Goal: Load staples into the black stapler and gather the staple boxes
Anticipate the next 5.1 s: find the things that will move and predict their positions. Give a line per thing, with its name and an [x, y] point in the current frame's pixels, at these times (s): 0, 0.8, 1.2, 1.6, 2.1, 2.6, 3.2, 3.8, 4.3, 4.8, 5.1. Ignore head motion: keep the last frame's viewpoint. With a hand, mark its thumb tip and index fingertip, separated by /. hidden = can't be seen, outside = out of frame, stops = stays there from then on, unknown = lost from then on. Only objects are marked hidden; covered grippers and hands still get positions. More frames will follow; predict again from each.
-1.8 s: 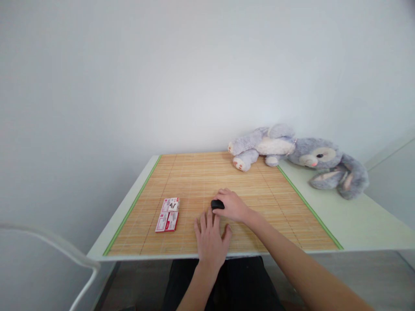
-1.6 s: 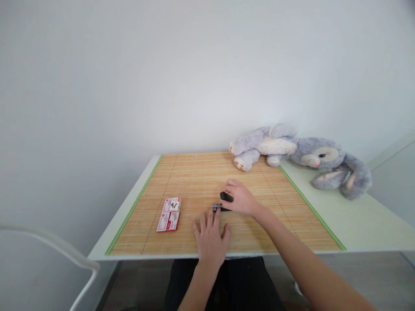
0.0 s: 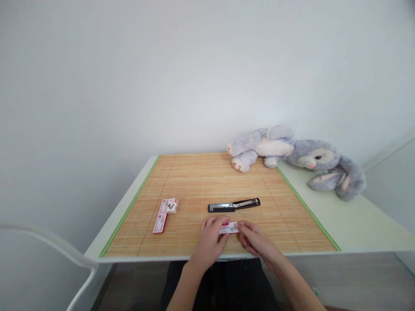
red and white staple box: [229, 228] [229, 226] [229, 226] [228, 226] [216, 227] [227, 225] stops
silver strip of staples: hidden [220, 227] [219, 227] [220, 227] hidden hidden hidden [220, 211] [221, 214] [218, 214] hidden
left hand: [227, 235]/[232, 221] [214, 234]/[214, 224] [213, 234]/[213, 223] [215, 234]/[215, 222] [215, 234]/[215, 223] [215, 234]/[215, 223] [224, 235]/[223, 222] [217, 218]/[216, 209] [218, 221]/[218, 211] stops
right hand: [238, 223]/[237, 231] [236, 232]/[232, 223] [237, 232]/[233, 223] [235, 229]/[231, 214] [222, 225]/[220, 227] [237, 226]/[237, 220] [232, 233]/[229, 225] [225, 215]/[224, 214] [224, 214]/[223, 214] [224, 220]/[225, 217] [249, 206]/[252, 199]

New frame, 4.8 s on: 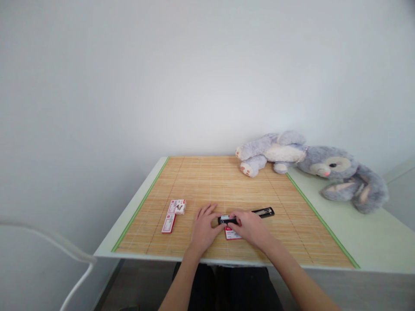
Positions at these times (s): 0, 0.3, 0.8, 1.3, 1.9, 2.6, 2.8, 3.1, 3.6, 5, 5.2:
black stapler: [246, 216] [244, 218] [241, 217] [228, 217] [238, 217] [249, 220] [248, 220] [240, 223] stops
red and white staple box: [233, 233] [233, 233] [233, 233] [233, 233] [233, 233] [224, 226] [226, 227] [232, 228] [235, 229] [238, 236] [238, 236]
red and white staple box: [172, 206] [172, 206] [172, 206] [172, 206] [172, 206] [172, 206] [172, 206] [172, 206] [172, 206] [225, 224] [230, 224]
left hand: [225, 225]/[225, 216] [225, 225]/[224, 216] [226, 226]/[225, 216] [226, 225]/[225, 216] [223, 222]/[224, 211] [234, 234]/[227, 216] [231, 242]/[226, 216] [236, 241]/[231, 221] [240, 243]/[235, 223] [227, 230]/[222, 220] [233, 232]/[227, 222]
right hand: [231, 224]/[232, 222] [258, 212]/[261, 206] [245, 209]/[247, 211] [224, 217]/[230, 214] [246, 223]/[249, 221] [249, 237]/[252, 218] [249, 239]/[250, 220] [244, 242]/[243, 226] stops

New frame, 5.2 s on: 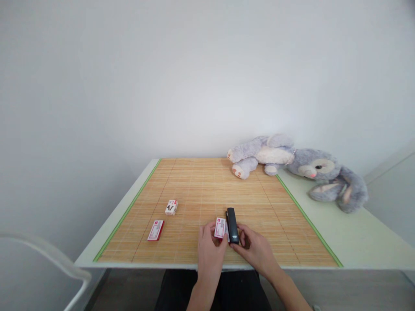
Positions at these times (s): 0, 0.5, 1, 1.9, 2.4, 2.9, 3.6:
red and white staple box: [220, 227] [224, 231] [225, 232] [224, 240] stops
red and white staple box: [156, 230] [156, 230] [156, 230] [189, 226] [223, 229] stops
small white printed staple box: [171, 207] [171, 207] [171, 207] [171, 207] [171, 207] [171, 207] [185, 208]
left hand: [224, 235]/[219, 225] [221, 227]/[221, 223] [222, 230]/[224, 235] [193, 226]/[187, 219] [222, 225]/[219, 222] [224, 227]/[222, 226] [184, 206]/[183, 205]
right hand: [235, 244]/[235, 228] [235, 245]/[236, 233] [234, 246]/[237, 236] [235, 246]/[238, 235] [235, 246]/[238, 236] [234, 246]/[237, 232] [233, 246]/[237, 225]

